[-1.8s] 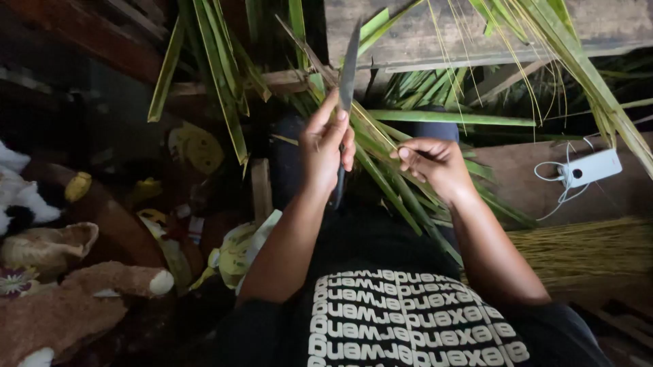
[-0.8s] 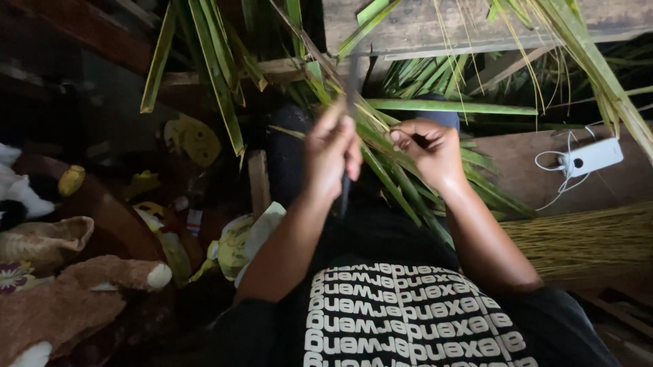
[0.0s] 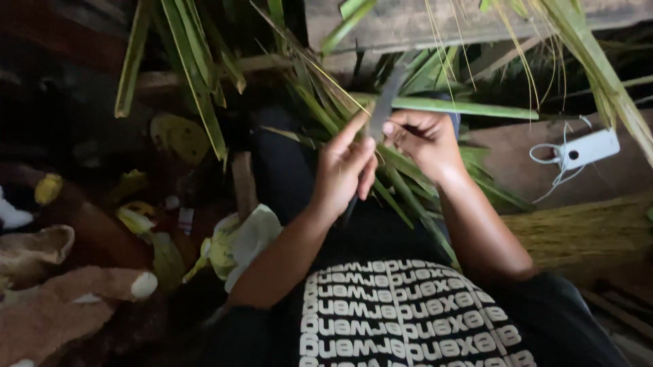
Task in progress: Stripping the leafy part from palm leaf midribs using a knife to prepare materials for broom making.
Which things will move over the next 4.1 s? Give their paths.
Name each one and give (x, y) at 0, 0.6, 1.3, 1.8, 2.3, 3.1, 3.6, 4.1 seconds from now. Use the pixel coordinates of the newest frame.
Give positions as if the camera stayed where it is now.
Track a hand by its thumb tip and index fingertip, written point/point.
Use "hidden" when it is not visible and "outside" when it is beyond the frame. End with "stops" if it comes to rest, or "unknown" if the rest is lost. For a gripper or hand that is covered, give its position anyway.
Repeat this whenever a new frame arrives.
knife with dark handle: (374, 133) (339, 114) (372, 134) (348, 112) (345, 115) (386, 143) (354, 127) (332, 119)
thin yellow palm midrib: (365, 110) (364, 125) (360, 112) (368, 121) (374, 129) (374, 119) (381, 130) (380, 130)
left hand: (369, 143)/(364, 109) (338, 125)/(332, 96) (367, 145)/(366, 111) (345, 121)/(341, 93) (342, 126)/(337, 101) (381, 154)/(376, 120) (349, 137)/(342, 108) (329, 130)/(320, 105)
right hand: (388, 128)/(384, 131) (382, 137)/(379, 135) (382, 131)/(377, 127) (383, 138)/(379, 133) (391, 148)/(389, 143) (395, 140)/(392, 133) (396, 147)/(396, 142) (393, 145)/(393, 144)

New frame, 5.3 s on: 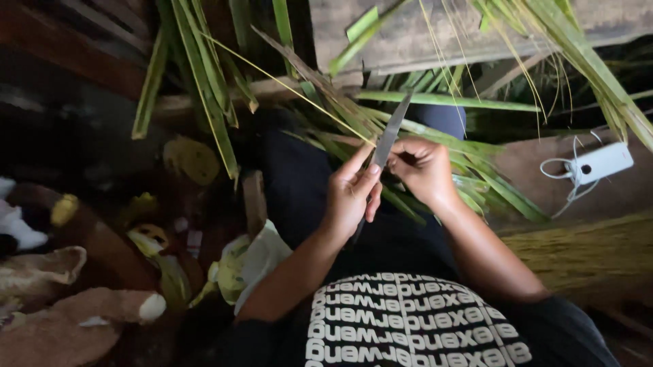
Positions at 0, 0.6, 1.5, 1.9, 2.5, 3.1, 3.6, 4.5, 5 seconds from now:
knife with dark handle: (380, 158) (340, 127) (374, 155) (326, 118) (364, 163) (340, 139) (338, 131) (351, 134) (373, 154)
thin yellow palm midrib: (363, 138) (368, 139) (363, 137) (366, 135) (418, 97) (360, 135) (364, 136) (368, 148) (363, 136)
left hand: (374, 169)/(369, 141) (338, 137)/(333, 113) (370, 164)/(366, 140) (323, 127)/(316, 105) (359, 177)/(364, 153) (339, 149)/(333, 125) (336, 139)/(331, 112) (346, 144)/(342, 118) (368, 165)/(365, 140)
right hand: (390, 162)/(386, 158) (387, 158)/(386, 153) (383, 155)/(383, 154) (387, 153)/(386, 150) (395, 107)/(399, 109) (397, 163)/(397, 163) (380, 151)/(380, 144) (385, 159)/(380, 161) (383, 155)/(380, 156)

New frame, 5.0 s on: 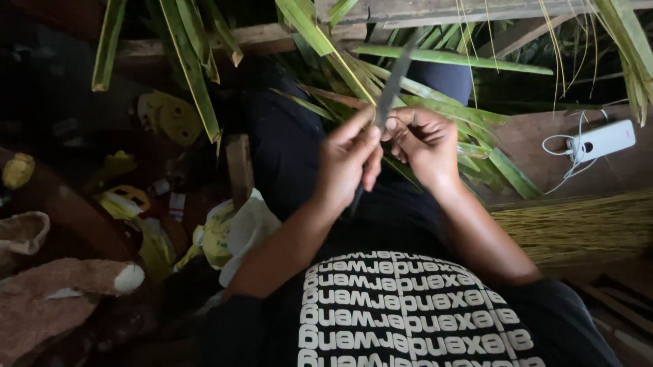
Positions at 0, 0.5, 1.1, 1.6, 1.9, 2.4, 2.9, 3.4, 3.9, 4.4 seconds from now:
knife with dark handle: (380, 119) (341, 93) (379, 118) (369, 111) (354, 99) (338, 96) (359, 115) (353, 100) (340, 96) (350, 118)
thin yellow palm midrib: (369, 99) (371, 122) (391, 126) (387, 132) (379, 133) (374, 141) (378, 123) (379, 123) (379, 135) (395, 121)
left hand: (374, 132)/(371, 103) (340, 103)/(333, 73) (373, 129)/(375, 99) (362, 124)/(361, 96) (345, 114)/(344, 91) (337, 109)/(326, 77) (352, 128)/(342, 91) (351, 119)/(347, 88) (341, 115)/(332, 96) (346, 130)/(332, 90)
right hand: (391, 121)/(388, 122) (388, 136)/(383, 134) (397, 126)/(393, 125) (389, 125)/(383, 119) (386, 136)/(382, 133) (384, 144)/(377, 145) (382, 130)/(380, 131) (383, 134)/(382, 134) (385, 143)/(383, 144) (401, 131)/(398, 128)

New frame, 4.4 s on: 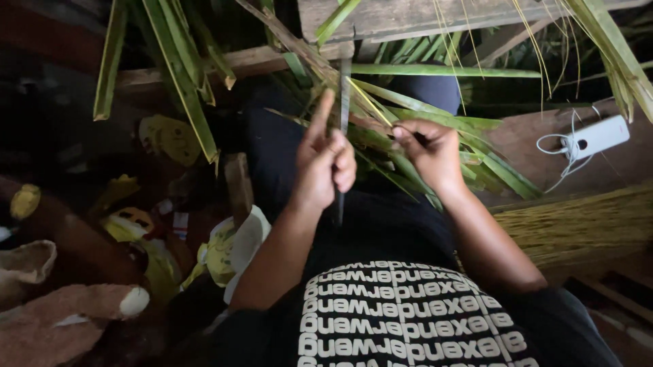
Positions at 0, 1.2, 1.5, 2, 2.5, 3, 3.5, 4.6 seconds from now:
knife with dark handle: (343, 122) (336, 110) (385, 138) (378, 133) (351, 116) (364, 125) (375, 131) (337, 107)
thin yellow palm midrib: (388, 124) (384, 127) (382, 117) (376, 112) (377, 129) (374, 124) (373, 111) (398, 120)
left hand: (339, 134)/(325, 95) (333, 118)/(326, 85) (382, 148)/(378, 111) (378, 142)/(375, 107) (347, 125)/(344, 95) (363, 134)/(357, 101) (374, 140)/(369, 105) (338, 112)/(327, 81)
right hand: (394, 133)/(391, 131) (394, 138)/(390, 138) (393, 133)/(388, 134) (392, 129)/(386, 128) (388, 136)/(383, 138) (377, 132)/(374, 126) (385, 131)/(382, 128) (399, 130)/(399, 129)

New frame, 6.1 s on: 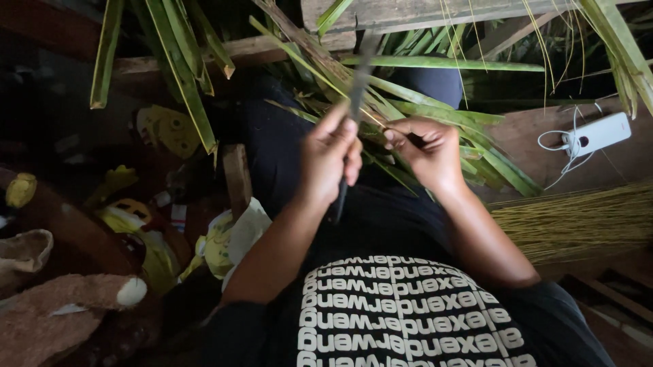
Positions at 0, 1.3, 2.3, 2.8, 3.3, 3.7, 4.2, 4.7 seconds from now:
knife with dark handle: (353, 114) (325, 95) (342, 104) (350, 107) (383, 140) (360, 126) (344, 149) (381, 138)
thin yellow palm midrib: (382, 125) (389, 123) (387, 126) (381, 128) (399, 129) (381, 132) (379, 157) (449, 188)
left hand: (349, 123)/(344, 97) (322, 103)/(315, 77) (339, 113)/(335, 88) (346, 119)/(338, 93) (380, 151)/(363, 107) (360, 135)/(352, 98) (343, 158)/(327, 120) (377, 147)/(381, 124)
right hand: (387, 135)/(386, 138) (402, 137)/(400, 137) (395, 138)/(392, 132) (386, 136)/(384, 134) (393, 136)/(391, 134) (383, 141)/(381, 139) (368, 155)/(365, 149) (420, 173)/(420, 167)

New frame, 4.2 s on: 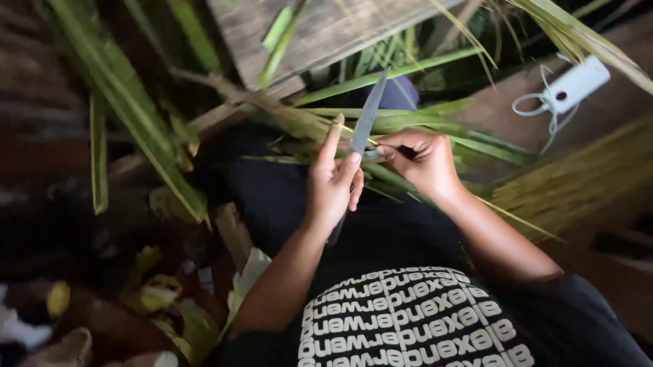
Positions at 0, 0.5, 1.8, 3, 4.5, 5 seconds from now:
knife with dark handle: (357, 148) (396, 135) (558, 221) (519, 189) (205, 120) (289, 121)
thin yellow palm midrib: (393, 155) (468, 185) outside hidden hidden hidden
long green palm leaflet: hidden hidden hidden hidden (182, 60) (313, 85)
left hand: (356, 157)/(339, 120) (392, 145)/(396, 122) (565, 233)/(570, 215) (518, 208)/(521, 149) (210, 133)/(227, 128) (289, 127)/(305, 127)
right hand: (382, 154)/(379, 148) (437, 170)/(437, 164) (643, 239)/outside (537, 164)/(542, 159) (208, 79)/(217, 94) (328, 128)/(326, 119)

